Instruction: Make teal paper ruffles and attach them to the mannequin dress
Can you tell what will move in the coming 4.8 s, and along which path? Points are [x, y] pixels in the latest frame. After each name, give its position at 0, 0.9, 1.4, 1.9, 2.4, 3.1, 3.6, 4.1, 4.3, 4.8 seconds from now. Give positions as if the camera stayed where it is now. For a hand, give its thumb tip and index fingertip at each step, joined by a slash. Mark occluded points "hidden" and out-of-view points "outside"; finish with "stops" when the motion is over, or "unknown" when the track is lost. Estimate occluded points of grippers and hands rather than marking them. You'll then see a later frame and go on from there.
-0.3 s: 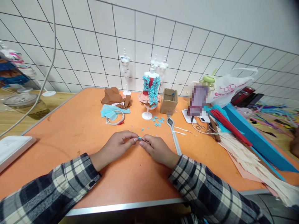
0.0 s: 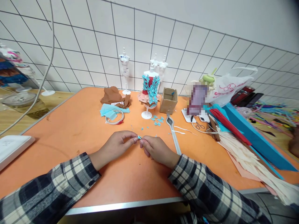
small teal paper bow: [139, 138] [138, 136] [136, 136] [136, 130] [139, 136] [140, 143] [141, 138] [136, 141] [136, 142] [137, 132]
left hand: [138, 138]/[139, 142] [139, 138]/[140, 138] [139, 137]/[137, 135] [138, 133]/[139, 130] [138, 136]/[138, 134] [141, 142]/[141, 142] [138, 138]/[139, 138] [140, 141]/[140, 144] [140, 142]/[140, 146] [137, 134]/[136, 139]
right hand: [141, 141]/[142, 149] [142, 138]/[142, 133] [137, 141]/[138, 137] [137, 138]/[138, 132] [142, 139]/[142, 133] [143, 138]/[142, 136] [146, 135]/[144, 132] [139, 143]/[138, 141] [141, 141]/[141, 141] [143, 138]/[141, 144]

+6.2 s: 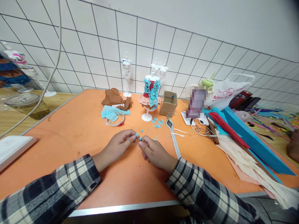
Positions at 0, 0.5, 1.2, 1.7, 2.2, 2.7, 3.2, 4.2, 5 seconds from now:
small teal paper bow: [137, 135] [138, 136] [139, 137] [139, 137] [137, 142] [140, 134] [139, 141] [138, 136] [141, 138]
black thread snips: [140, 139] [140, 139] [142, 137] [143, 135] [153, 134] [157, 132] [152, 137] hidden hidden
left hand: [137, 136]/[138, 140] [137, 137]/[136, 142] [139, 138]/[138, 144] [139, 138]/[140, 140] [142, 143]/[145, 133] [142, 137]/[143, 136] [142, 140]/[142, 141] [139, 137]/[139, 139] [140, 140]/[141, 140]
right hand: [140, 144]/[142, 149] [139, 144]/[141, 149] [139, 142]/[141, 147] [143, 138]/[143, 144] [142, 140]/[143, 132] [145, 134]/[151, 134] [141, 142]/[141, 133] [141, 142]/[144, 147] [141, 141]/[144, 148]

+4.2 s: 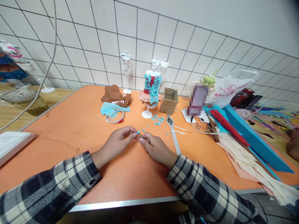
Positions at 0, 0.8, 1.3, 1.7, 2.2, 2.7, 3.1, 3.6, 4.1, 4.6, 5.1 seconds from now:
small teal paper bow: [138, 133] [141, 135] [137, 134] [139, 137] [139, 136] [140, 136] [140, 137] [142, 135] [140, 135] [143, 137] [138, 136]
black thread snips: hidden hidden [148, 135] hidden hidden hidden [153, 131] stops
left hand: [139, 134]/[138, 136] [139, 136]/[141, 137] [139, 132]/[140, 129] [141, 136]/[140, 136] [141, 135]/[138, 135] [142, 136]/[140, 139] [141, 135]/[140, 134] [142, 138]/[140, 128] [140, 137]/[139, 127] [143, 139]/[142, 137] [141, 139]/[138, 138]
right hand: [140, 139]/[143, 144] [141, 138]/[144, 145] [145, 137]/[145, 133] [145, 134]/[143, 133] [141, 137]/[141, 137] [141, 139]/[142, 139] [142, 138]/[143, 139] [140, 140]/[141, 138] [141, 139]/[142, 140] [142, 142]/[144, 143] [142, 144]/[141, 142]

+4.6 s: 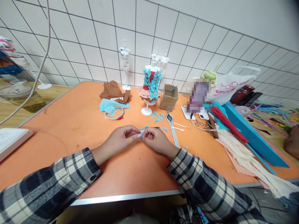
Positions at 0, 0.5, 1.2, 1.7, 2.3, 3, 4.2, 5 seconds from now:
small teal paper bow: [142, 133] [137, 132] [145, 140] [142, 136] [119, 127] [122, 126] stops
black thread snips: [153, 128] [153, 128] [153, 128] [148, 128] [130, 125] stops
left hand: [142, 135]/[141, 133] [140, 136]/[137, 134] [143, 141]/[148, 140] [139, 136]/[143, 137] [119, 128]/[123, 128] [122, 127]/[125, 126] stops
right hand: [141, 138]/[143, 139] [141, 140]/[140, 138] [170, 134]/[167, 135] [158, 154]/[155, 144] [151, 128]/[147, 123] [142, 132]/[139, 131] [176, 93]/[172, 93] [163, 146]/[160, 135]

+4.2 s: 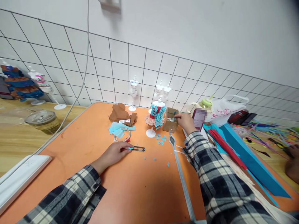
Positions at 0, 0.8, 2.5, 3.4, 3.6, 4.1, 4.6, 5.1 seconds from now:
small teal paper bow: [130, 149] [130, 147] [131, 147] [133, 148] [133, 148] [133, 147] [131, 145] [135, 143]
left hand: [131, 150]/[133, 148] [132, 149]/[132, 147] [132, 148]/[133, 144] [132, 149]/[135, 146] [132, 149]/[135, 146] [131, 149]/[135, 145] [129, 145]/[132, 143] [133, 142]/[136, 134]
right hand: [179, 118]/[175, 117] [169, 171]/[165, 159] [177, 113]/[172, 110] [173, 115]/[173, 115] [173, 122]/[174, 119] [178, 115]/[177, 115] [189, 139]/[186, 137] [184, 151]/[183, 153]

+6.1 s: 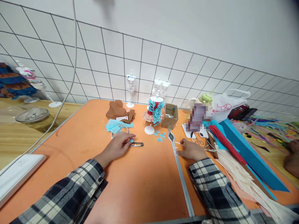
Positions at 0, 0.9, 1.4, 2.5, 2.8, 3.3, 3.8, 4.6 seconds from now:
small teal paper bow: [131, 141] [143, 159] stops
short white tape strip: [176, 149] [176, 149] [176, 150] [181, 155] stops
left hand: [130, 142]/[135, 137] [140, 154]/[141, 153] [140, 159]/[142, 157] [141, 156]/[144, 155] [139, 156]/[142, 156] [141, 159]/[143, 161] [139, 149]/[135, 134] [140, 149]/[135, 137]
right hand: [178, 150]/[182, 146] [179, 143]/[177, 145] [179, 147]/[179, 149] [148, 154]/[146, 156] [147, 155]/[147, 145] [146, 159]/[144, 160] [148, 155]/[142, 144] [148, 159]/[138, 150]

